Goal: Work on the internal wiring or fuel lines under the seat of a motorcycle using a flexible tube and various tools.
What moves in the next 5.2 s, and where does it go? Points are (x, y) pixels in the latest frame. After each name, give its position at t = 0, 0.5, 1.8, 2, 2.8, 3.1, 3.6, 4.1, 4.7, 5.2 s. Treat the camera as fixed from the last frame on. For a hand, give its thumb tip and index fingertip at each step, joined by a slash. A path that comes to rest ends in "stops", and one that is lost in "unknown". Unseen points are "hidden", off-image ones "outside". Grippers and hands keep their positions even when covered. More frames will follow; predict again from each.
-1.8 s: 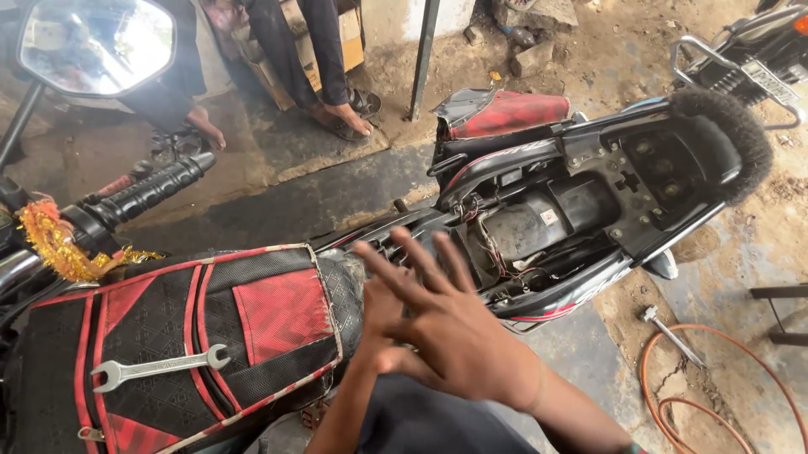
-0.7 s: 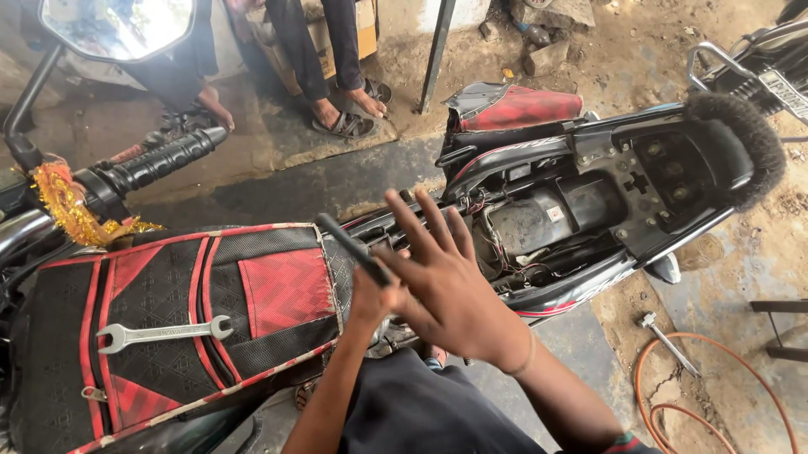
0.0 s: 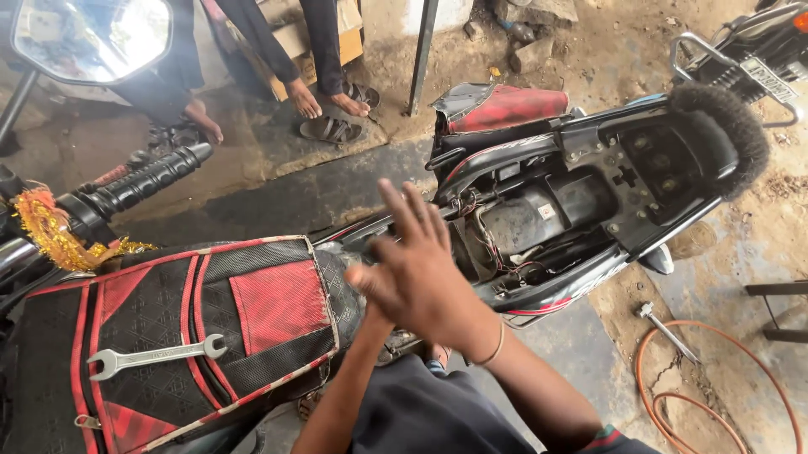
dark T-handle socket wrench: (370, 264) (380, 262) (393, 257) (378, 245) (384, 242) (424, 249) (403, 271) (466, 251) (448, 242) (417, 230)
left hand: (414, 264)/(399, 254) (402, 261)/(416, 272) (393, 254)/(396, 281) (396, 245)/(401, 263) (403, 258)/(405, 267) (420, 266)/(419, 272) (429, 267)/(423, 263) (438, 266)/(435, 262) (433, 263)/(429, 261) (426, 250)/(415, 253)
right hand: (355, 275)/(376, 241) (364, 276)/(359, 244) (417, 267)/(465, 244) (396, 367)/(377, 304) (437, 249)/(455, 264) (405, 215)/(413, 181) (397, 322)/(386, 282) (429, 239)/(436, 220) (489, 250)/(506, 250) (389, 250)/(388, 228)

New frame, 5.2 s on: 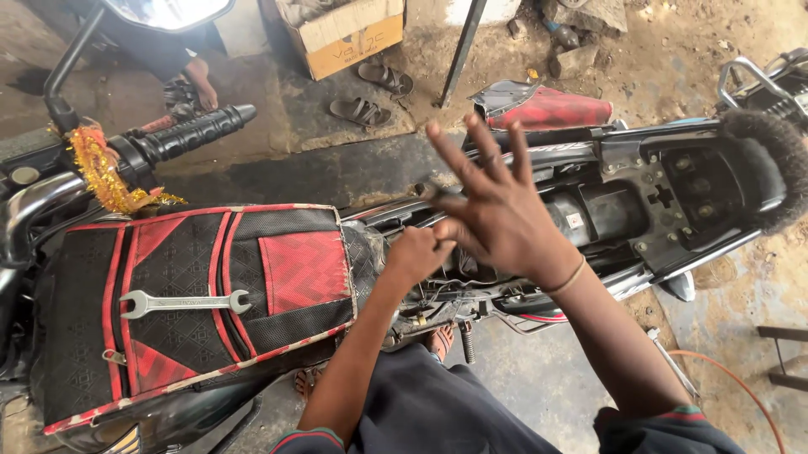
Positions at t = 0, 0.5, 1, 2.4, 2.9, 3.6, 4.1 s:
dark T-handle socket wrench: (449, 219) (456, 228) (408, 202) (436, 223) (435, 205) (420, 250) (420, 245)
left hand: (450, 242)/(438, 244) (443, 242)/(434, 246) (426, 233)/(414, 231) (437, 236)/(425, 242) (430, 222)/(421, 214) (431, 249)/(441, 241) (435, 244)/(435, 245)
right hand: (431, 232)/(428, 212) (454, 190)/(453, 167) unknown

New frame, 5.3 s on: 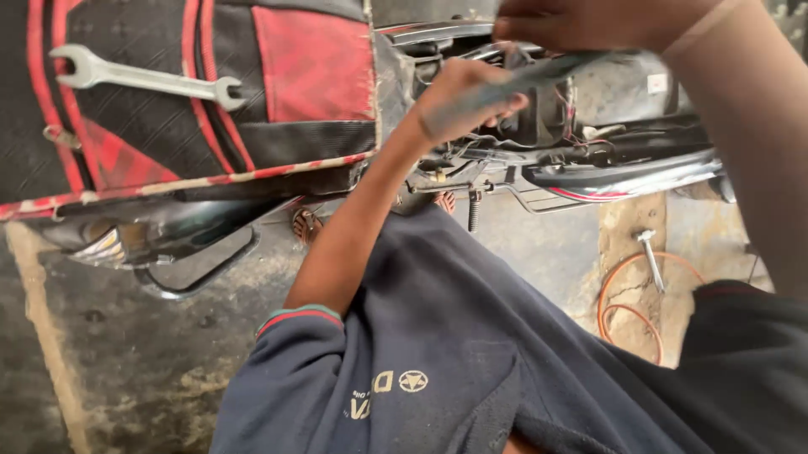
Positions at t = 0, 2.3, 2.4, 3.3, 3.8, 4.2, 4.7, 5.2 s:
dark T-handle socket wrench: (524, 79) (528, 67) (520, 68) (514, 108) (461, 97) (462, 111) (469, 53) (529, 31)
left hand: (523, 111)/(509, 109) (516, 80)/(502, 88) (513, 80)/(502, 88) (505, 114)/(493, 113) (523, 177)/(438, 64) (471, 124)/(441, 56) (465, 121)/(451, 32) (474, 178)/(495, 96)

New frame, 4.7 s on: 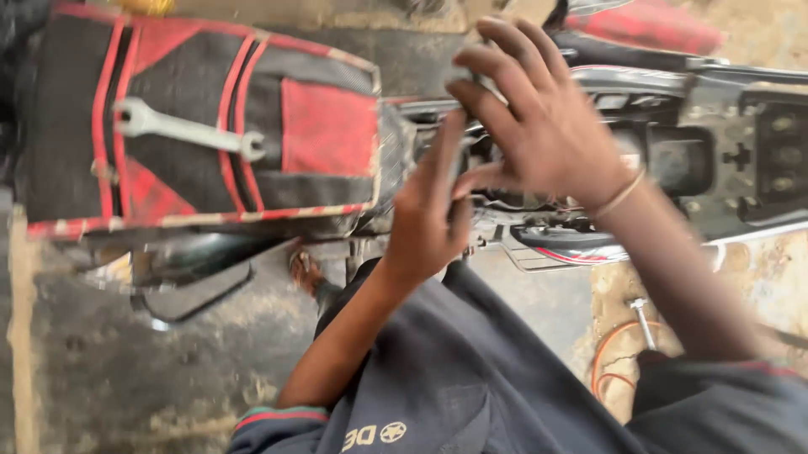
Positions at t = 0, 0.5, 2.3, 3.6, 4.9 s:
dark T-handle socket wrench: (465, 132) (517, 117) (465, 134) (508, 160) (459, 123)
left hand: (460, 187)/(449, 116) (467, 237)/(487, 167) (469, 115)/(452, 105) (566, 190)/(509, 122) (460, 207)/(459, 147)
right hand: (451, 188)/(468, 94) (470, 166)/(536, 112) (463, 120)/(495, 119) (514, 192)/(485, 142) (465, 178)/(470, 115)

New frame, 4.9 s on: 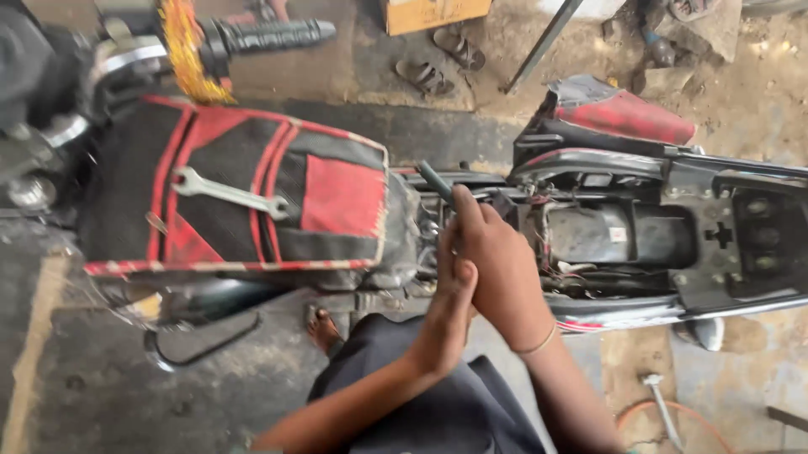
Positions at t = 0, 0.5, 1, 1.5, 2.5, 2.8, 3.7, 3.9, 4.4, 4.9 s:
dark T-handle socket wrench: (448, 198) (448, 225) (469, 217) (482, 192) (476, 219) (436, 201) (459, 175) (449, 174) (427, 180) (429, 189)
left hand: (446, 264)/(450, 217) (381, 201)/(384, 178) (448, 233)/(463, 215) (476, 204)/(483, 182) (465, 213)/(466, 198) (455, 215)/(462, 199) (458, 197)/(457, 181) (458, 196)/(445, 194) (553, 423)/(635, 372) (487, 340)/(510, 296)
right hand: (455, 243)/(458, 192) (446, 217)/(431, 220) (452, 239)/(438, 244) (429, 206)/(502, 143) (495, 164)/(445, 168) (407, 194)/(432, 137) (454, 181)/(474, 164) (431, 189)/(469, 148) (411, 174)/(417, 173) (421, 177)/(432, 175)

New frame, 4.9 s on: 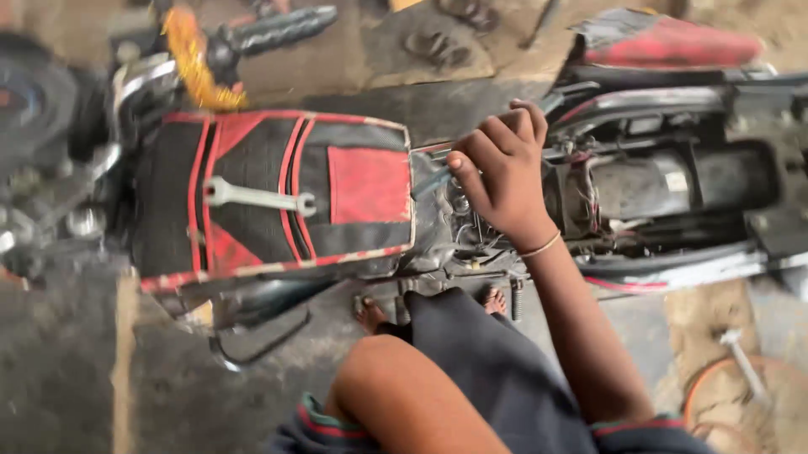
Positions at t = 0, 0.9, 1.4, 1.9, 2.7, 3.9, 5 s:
dark T-handle socket wrench: (457, 170) (459, 181) (482, 151) (478, 194) (484, 162) (528, 146) (475, 170)
left hand: (557, 343)/(579, 291) (393, 158)/(393, 138) (481, 184)/(479, 173) (474, 189)/(468, 165) (481, 183)/(497, 176) (507, 214)/(507, 211) (494, 194)/(492, 175)
right hand: (448, 158)/(459, 154) (440, 184)/(453, 180) (457, 190)/(475, 134) (464, 131)/(466, 156) (476, 246)/(490, 236) (513, 161)/(525, 165) (453, 189)/(489, 185)

